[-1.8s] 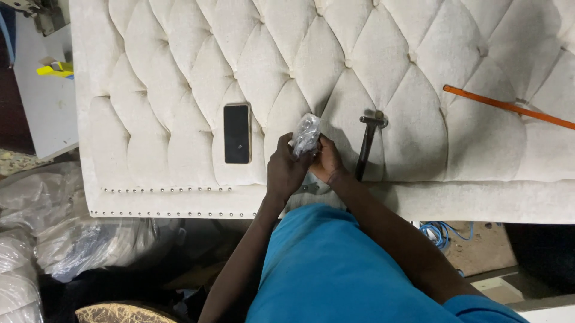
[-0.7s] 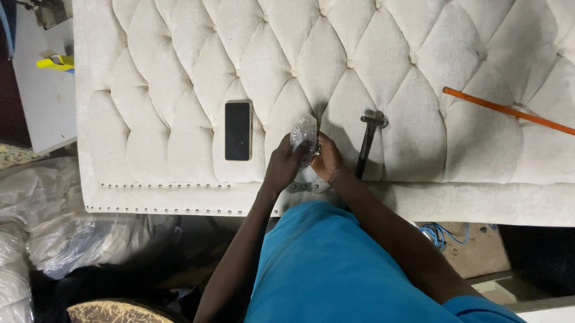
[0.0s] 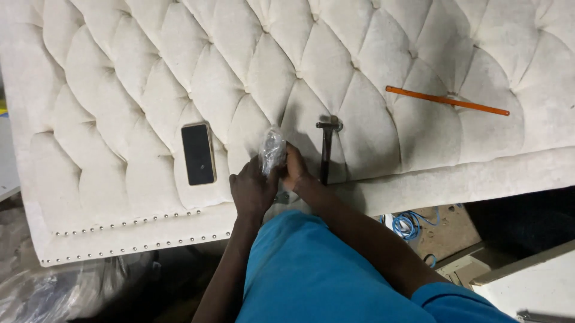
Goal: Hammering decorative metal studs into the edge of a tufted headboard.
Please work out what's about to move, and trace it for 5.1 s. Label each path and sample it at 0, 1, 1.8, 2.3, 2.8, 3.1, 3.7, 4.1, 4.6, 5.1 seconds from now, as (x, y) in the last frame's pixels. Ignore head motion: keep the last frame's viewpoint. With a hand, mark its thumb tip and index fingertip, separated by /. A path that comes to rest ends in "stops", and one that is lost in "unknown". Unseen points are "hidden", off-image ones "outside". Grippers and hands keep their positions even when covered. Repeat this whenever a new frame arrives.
clear plastic bag of studs: (272, 150) (264, 149) (261, 144) (251, 157) stops
handful of silver studs: hidden (289, 161) (302, 149) (256, 191) (256, 203) (239, 229) hidden hidden hidden hidden
left hand: (278, 168)/(261, 159) (282, 161)/(255, 155) (252, 144)/(243, 141) (232, 185)/(248, 171) (242, 186)/(254, 178) (234, 213)/(245, 201) (238, 211)/(242, 206) stops
right hand: (309, 131)/(305, 139) (280, 146)/(279, 150) (304, 129)/(294, 131) (262, 164)/(252, 179) (219, 206)/(219, 215) (243, 204)/(236, 196) (258, 209)/(259, 202) (251, 206)/(261, 202) (249, 203)/(260, 204) (306, 193)/(312, 194)

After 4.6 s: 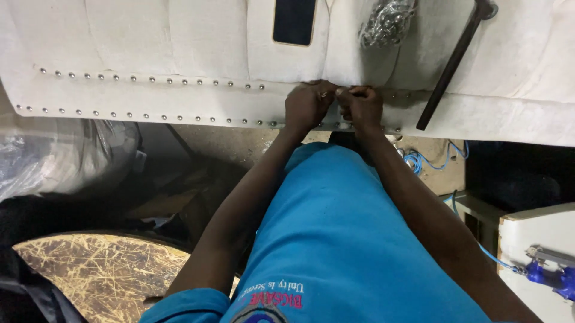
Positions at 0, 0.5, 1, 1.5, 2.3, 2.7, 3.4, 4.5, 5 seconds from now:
dark metal hammer: (455, 62) (458, 53) (430, 110) (364, 113) (377, 114) (375, 114) (362, 103) (345, 74) (372, 69)
left hand: (336, 90)/(339, 88) (334, 93)/(337, 88) (332, 93)/(336, 90) (332, 94)/(335, 90) (322, 102)/(321, 100) (320, 101)/(321, 100) (309, 87)/(319, 87) (324, 106)/(332, 95) (333, 117)/(334, 112)
right hand: (338, 90)/(350, 94) (433, 88)/(444, 90) (417, 132)/(401, 136) (375, 143)/(375, 141) (375, 141)/(370, 154) (374, 142)/(373, 154) (347, 139)/(349, 141) (318, 123)/(321, 121) (339, 113)/(337, 112)

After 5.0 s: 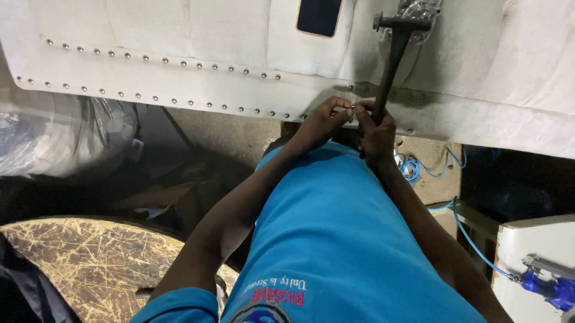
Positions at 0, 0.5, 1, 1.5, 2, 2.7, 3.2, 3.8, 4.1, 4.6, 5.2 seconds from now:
dark metal hammer: (391, 66) (395, 70) (389, 105) (368, 100) (363, 104) (360, 104) (361, 106) (346, 76) (367, 65) (380, 65) (398, 79)
silver dome stud: (352, 108) (338, 86) stops
silver dome stud: hidden hidden hidden hidden hidden hidden hidden hidden (346, 113) (349, 113) (322, 83)
left hand: (352, 110)/(352, 105) (340, 93)/(337, 88) (337, 88)/(335, 84) (340, 86)/(335, 86) (332, 86)/(327, 82) (321, 95)/(315, 96) (320, 95)/(315, 95) (346, 121)/(347, 88) (350, 117)/(353, 100) (351, 110)/(358, 98) (322, 87)/(322, 87)
right hand: (358, 106)/(356, 105) (364, 109)/(366, 108) (376, 133)/(380, 146) (378, 132)/(376, 136) (365, 141)/(375, 136) (367, 130)/(372, 139) (364, 132)/(373, 141) (334, 116)/(336, 114) (350, 110)/(349, 114) (353, 105)/(351, 116) (371, 116)/(372, 125)

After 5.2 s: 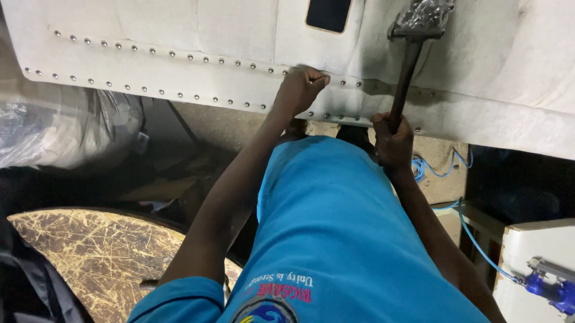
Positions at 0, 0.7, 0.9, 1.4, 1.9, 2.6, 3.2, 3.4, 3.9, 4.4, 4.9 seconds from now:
dark metal hammer: (405, 76) (383, 86) (367, 92) (363, 99) (358, 101) (351, 102) (354, 102) (356, 103) (358, 76) (337, 73) (368, 58)
handful of silver studs: hidden hidden hidden hidden hidden hidden hidden hidden (315, 117) (326, 127) hidden
left hand: (327, 83)/(327, 84) (327, 79)/(326, 83) (327, 80)/(327, 82) (326, 77)/(328, 78) (324, 80)/(327, 81) (309, 95)/(311, 90) (308, 94)/(311, 90) (308, 92)/(312, 89) (309, 87)/(339, 101) (337, 93)/(344, 130) (337, 112)/(344, 103)
right hand: (376, 114)/(378, 123) (367, 124)/(373, 134) (357, 128)/(367, 136) (374, 130)/(368, 136) (363, 142)/(371, 138) (360, 130)/(368, 136) (362, 134)/(371, 134) (366, 131)/(369, 137) (337, 124)/(343, 115) (324, 117)/(327, 119) (348, 105)/(348, 111)

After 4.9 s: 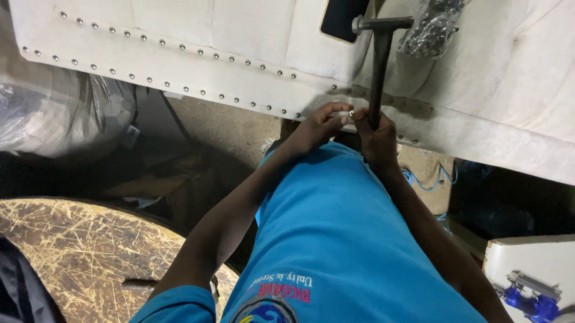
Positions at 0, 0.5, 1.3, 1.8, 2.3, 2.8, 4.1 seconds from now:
dark metal hammer: (379, 68) (377, 70) (369, 92) (350, 102) (351, 105) (350, 103) (360, 84)
silver dome stud: (350, 113) (348, 115) (321, 81) (321, 82) (322, 84) (316, 83) (316, 83)
left hand: (347, 117)/(352, 109) (346, 119)/(352, 110) (322, 83)/(322, 80) (324, 85)/(322, 87) (323, 85)/(324, 84) (304, 98)/(306, 95) (356, 108)/(365, 108)
right hand: (357, 112)/(355, 118) (353, 113)/(352, 121) (374, 125)/(364, 137) (359, 130)/(364, 137) (356, 128)/(367, 139) (358, 129)/(366, 133) (340, 122)/(345, 118)

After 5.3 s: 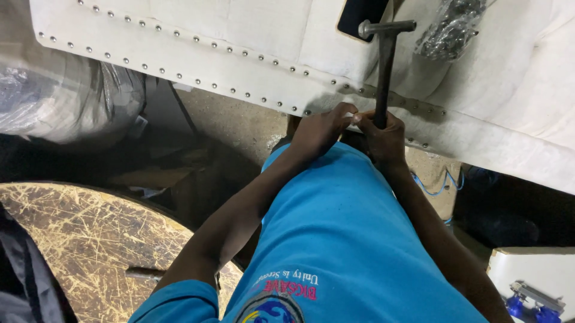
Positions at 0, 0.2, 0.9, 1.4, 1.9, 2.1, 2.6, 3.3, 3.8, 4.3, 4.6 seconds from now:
dark metal hammer: (385, 70) (380, 72) (386, 89) (349, 102) (356, 100) (353, 105) (350, 103) (346, 101) (390, 123) (455, 172) (508, 196)
silver dome stud: (352, 116) (352, 116) (319, 77) (321, 76) (323, 78) (323, 77) (311, 77) stops
left hand: (353, 119)/(353, 114) (351, 117)/(351, 113) (320, 79)/(314, 84) (323, 81)/(315, 90) (316, 79)/(320, 79) (317, 78)/(322, 76) (301, 90)/(303, 84) (304, 89)/(305, 82) (328, 123)/(332, 90) (382, 148)/(388, 121) (407, 178)/(422, 143)
right hand: (353, 111)/(360, 117) (355, 111)/(358, 116) (371, 125)/(371, 131) (358, 124)/(364, 131) (362, 135)/(368, 133) (359, 130)/(371, 136) (355, 138)/(366, 136) (354, 125)/(365, 132) (387, 160)/(379, 162) (438, 202)/(408, 198) (496, 225)/(453, 217)

